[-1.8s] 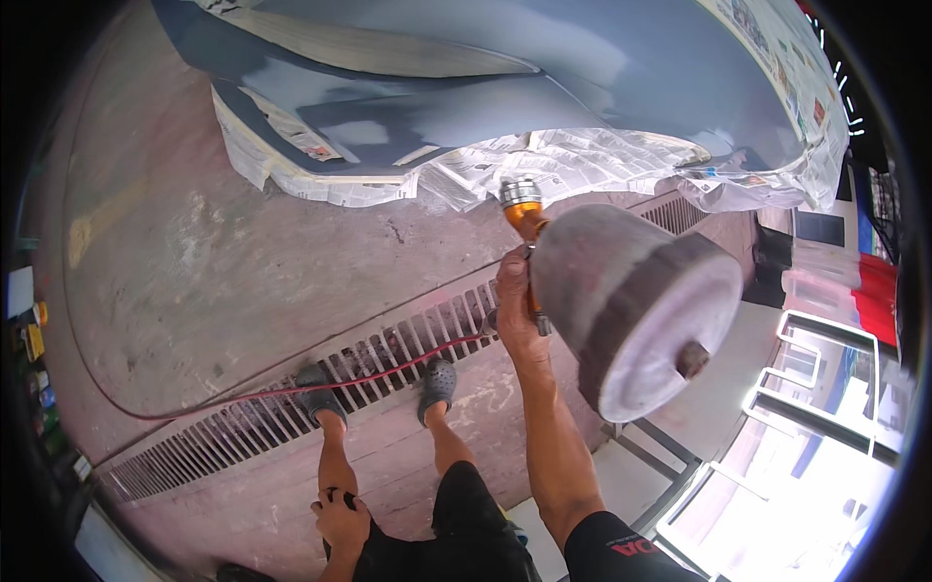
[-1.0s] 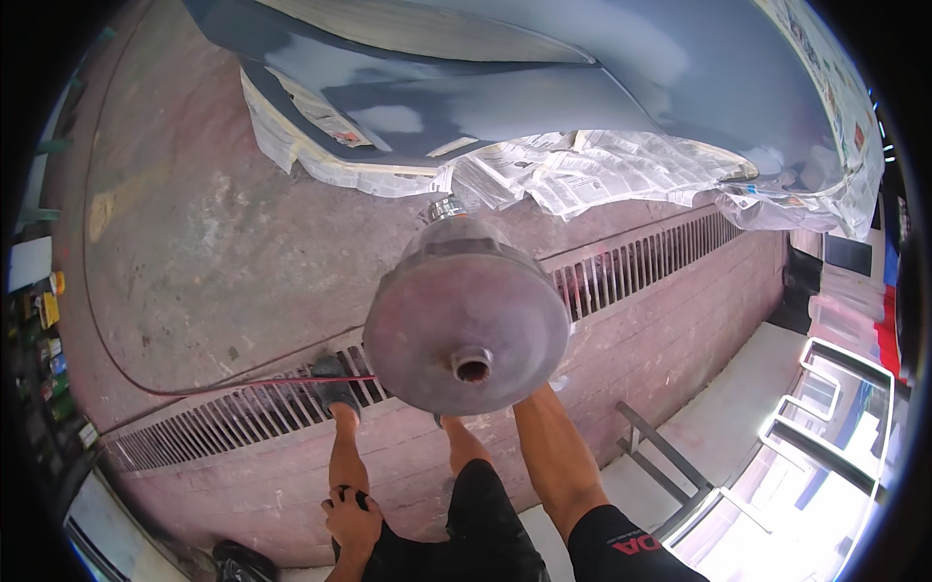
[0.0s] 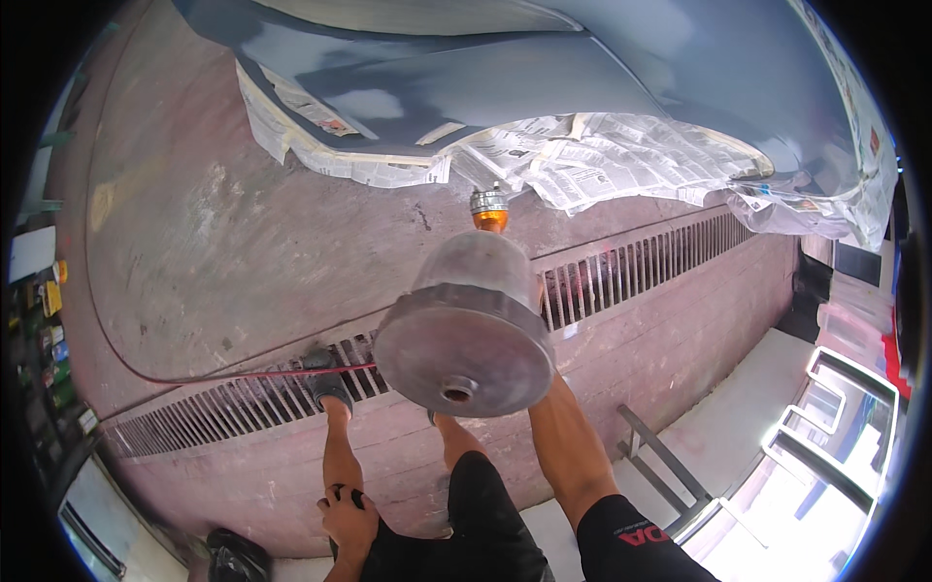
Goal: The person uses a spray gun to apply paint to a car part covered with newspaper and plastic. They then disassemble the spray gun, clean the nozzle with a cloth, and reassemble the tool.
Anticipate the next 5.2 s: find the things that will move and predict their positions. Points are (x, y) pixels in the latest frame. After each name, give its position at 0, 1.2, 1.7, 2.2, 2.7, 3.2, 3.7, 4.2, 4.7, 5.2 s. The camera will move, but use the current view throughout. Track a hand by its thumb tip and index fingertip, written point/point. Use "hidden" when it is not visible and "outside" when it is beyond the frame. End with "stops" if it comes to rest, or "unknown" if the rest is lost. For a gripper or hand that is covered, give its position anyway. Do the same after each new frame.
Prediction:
orange spray gun with grey paint cup: (475, 288) (602, 298) (478, 258) (661, 281) (806, 410) (801, 414) (795, 324) (797, 284) (788, 257) (775, 253)
red air hose: (218, 377) (293, 375) (268, 374) (233, 408) hidden hidden outside (761, 476) (776, 426) (780, 396)
left hand: (365, 502)/(347, 492) (388, 500)/(368, 494) (395, 503)/(374, 496) (413, 491)/(397, 477) (586, 491)/(601, 461) (619, 485)/(620, 468) (679, 398)/(661, 359) (573, 549)/(574, 514) unknown
right hand: (470, 278)/(489, 254) (588, 266)/(596, 250) (503, 265)/(508, 236) (605, 317)/(597, 289) (761, 463)/(698, 441) (776, 454)/(725, 432) (791, 335)/(761, 322) (791, 292)/(758, 281) (780, 274)/(754, 276) (778, 273)/(741, 259)

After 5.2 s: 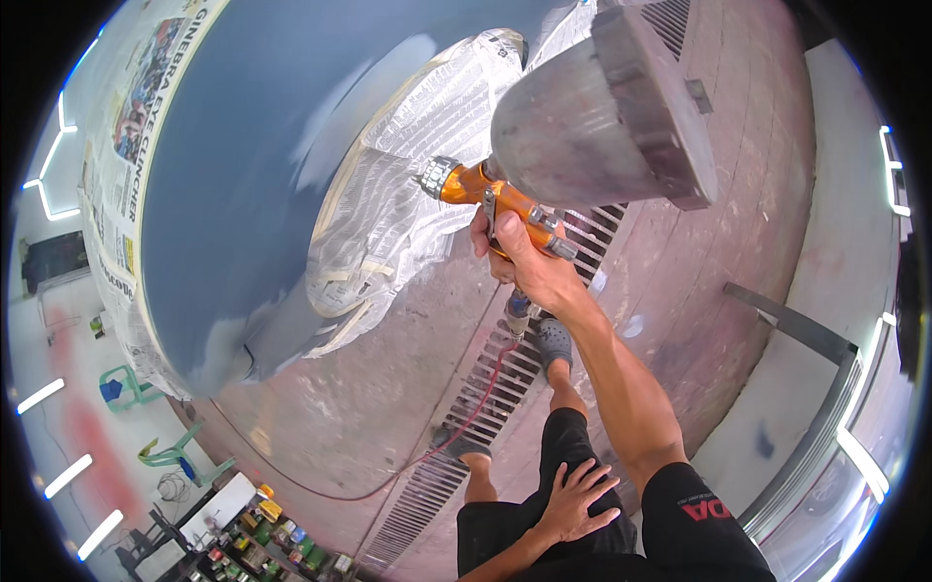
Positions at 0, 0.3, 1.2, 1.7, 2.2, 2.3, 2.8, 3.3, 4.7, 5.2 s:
orange spray gun with grey paint cup: (513, 157) (578, 108) (535, 264) (527, 247) (521, 176) (492, 193) (553, 110) (522, 124) (363, 166) (473, 24)
red air hose: (371, 492) (389, 471) (346, 495) (355, 500) (352, 491) (354, 490) (380, 481) (357, 493) (310, 520) (400, 504)
left hand: (615, 512)/(614, 479) (615, 510)/(615, 477) (479, 371)/(472, 351) (502, 351)/(512, 337) (486, 415)/(477, 395) (483, 441)/(480, 426) (484, 511)/(486, 504) (495, 509)/(500, 503) (500, 509)/(506, 503) (504, 495)/(512, 491)
right hand: (503, 211)/(482, 231) (546, 141)/(515, 169) (507, 321)/(477, 295) (503, 307)/(479, 297) (490, 227)/(477, 244) (470, 248)/(470, 265) (528, 150)/(512, 187) (490, 193)/(481, 221) (363, 265)/(383, 280) (466, 100)/(484, 167)

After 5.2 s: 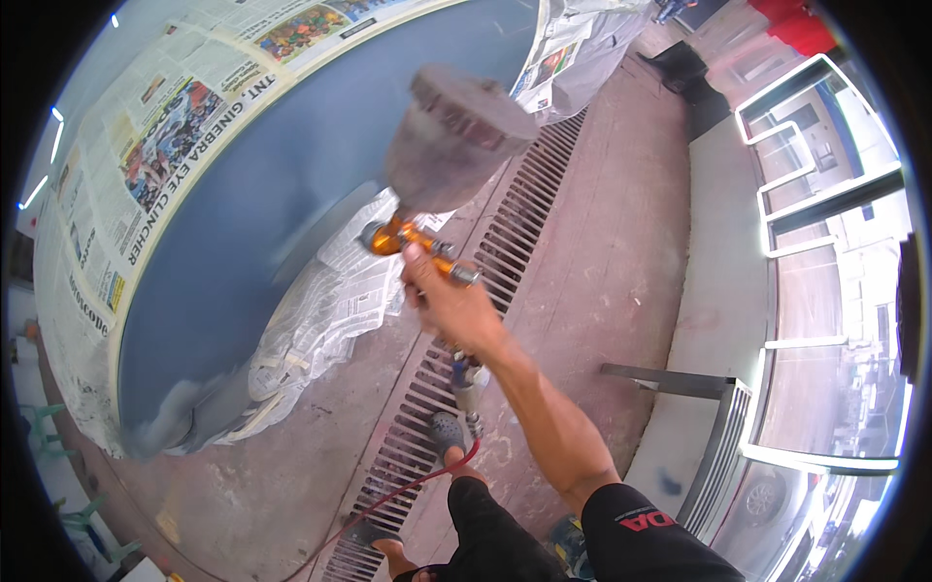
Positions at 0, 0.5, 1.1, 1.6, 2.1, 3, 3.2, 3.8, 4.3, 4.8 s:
orange spray gun with grey paint cup: (417, 195) (451, 182) (353, 239) (445, 275) (251, 412) (170, 451) (183, 453) (134, 489) (117, 475) (133, 524)
red air hose: (357, 518) (305, 531) (285, 534) (271, 543) (232, 581) outside outside outside outside outside
left hand: (423, 561)/(430, 559) (422, 575)/(427, 571) outside/(419, 579) (414, 581)/(412, 577) outside unknown
right hand: (406, 247)/(408, 288) (435, 231)/(427, 268) (360, 291)/(360, 333) (422, 335)/(410, 340) (254, 454)/(274, 457) (187, 481)/(222, 479) (197, 481)/(235, 471) (152, 516)/(177, 510) (135, 499)/(164, 499) (154, 560)/(172, 550)

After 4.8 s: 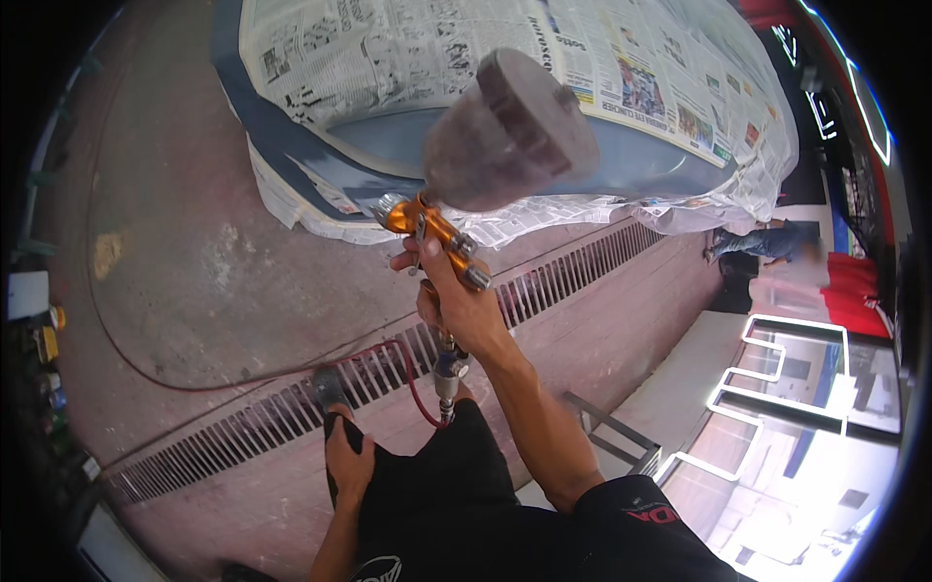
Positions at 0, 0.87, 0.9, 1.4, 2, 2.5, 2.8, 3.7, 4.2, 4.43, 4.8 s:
orange spray gun with grey paint cup: (444, 183) outside outside (696, 550) (706, 537) (748, 502) (776, 466) (771, 299) (723, 250) (712, 236) (703, 228)
red air hose: (262, 378) (360, 461) (363, 467) (384, 504) (427, 487) (519, 404) (554, 361) (708, 362) (682, 306) (689, 282) (689, 272)
left hand: (375, 441)/(344, 417) (222, 477)/(214, 468) (228, 485)/(219, 478) outside (418, 578)/(406, 581) (476, 498)/(458, 495) (533, 435)/(511, 436) (642, 390)/(611, 383) (609, 361)/(588, 360) stops
right hand: (440, 234)/(417, 246) outside/(720, 564) outside/(717, 563) (698, 548)/(694, 534) (707, 535)/(703, 521) (748, 502)/(744, 486) (774, 465)/(767, 449) (765, 307)/(752, 304) (718, 259)/(706, 260) (708, 244)/(696, 245) (701, 239)/(687, 240)

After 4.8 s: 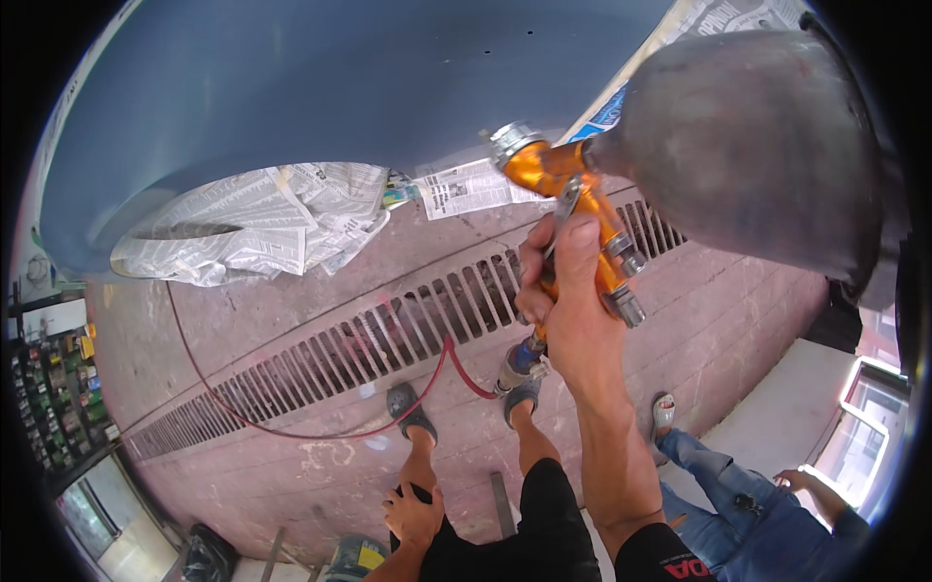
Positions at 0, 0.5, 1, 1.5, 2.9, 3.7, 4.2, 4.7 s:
orange spray gun with grey paint cup: (615, 154) (684, 183) (600, 162) (598, 137) (686, 147) (704, 152) (568, 139) (593, 197)
red air hose: (335, 436) (318, 441) (290, 443) (299, 435) (388, 400) (365, 407) (313, 409) (284, 427)
right hand: (587, 217)/(531, 235) (655, 220)/(585, 214) (581, 229)/(497, 223) (556, 190)/(499, 213) (668, 189)/(605, 192) (680, 184)/(619, 181) (563, 201)/(489, 208) (559, 250)/(497, 246)

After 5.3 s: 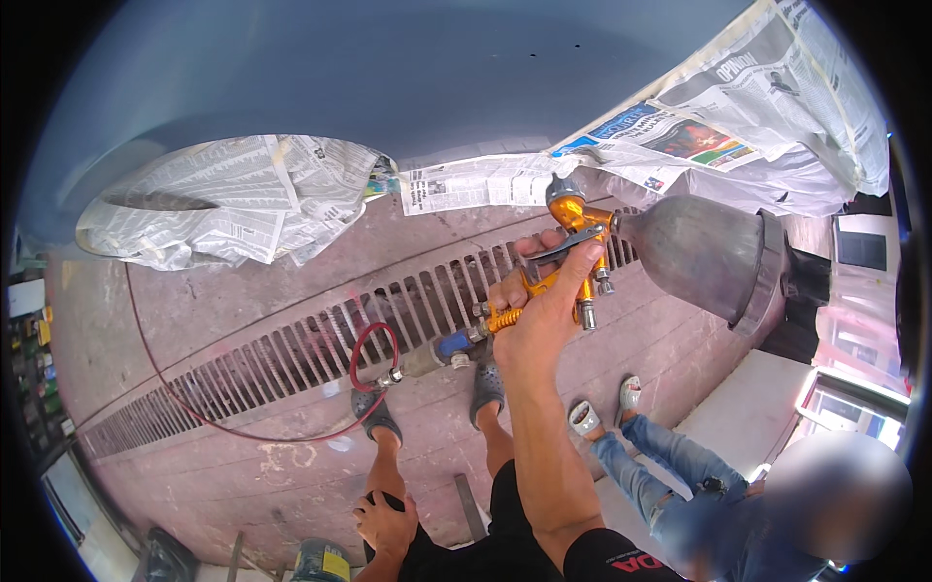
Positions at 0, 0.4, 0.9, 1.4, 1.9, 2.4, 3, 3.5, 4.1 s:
orange spray gun with grey paint cup: (632, 227) (633, 173) (655, 193) (630, 145) (692, 194) (699, 154) (716, 152) (726, 166) (712, 152)
red air hose: (291, 439) (305, 441) (321, 435) (331, 424) (359, 421) (431, 399) (460, 384) (455, 383) (474, 362)
right hand: (604, 245)/(548, 243) (604, 214)/(525, 219) (624, 214)/(563, 214) (610, 187)/(520, 196) (668, 207)/(607, 207) (679, 189)/(609, 198) (701, 183)/(635, 186) (711, 190)/(649, 182) (696, 185)/(634, 179)

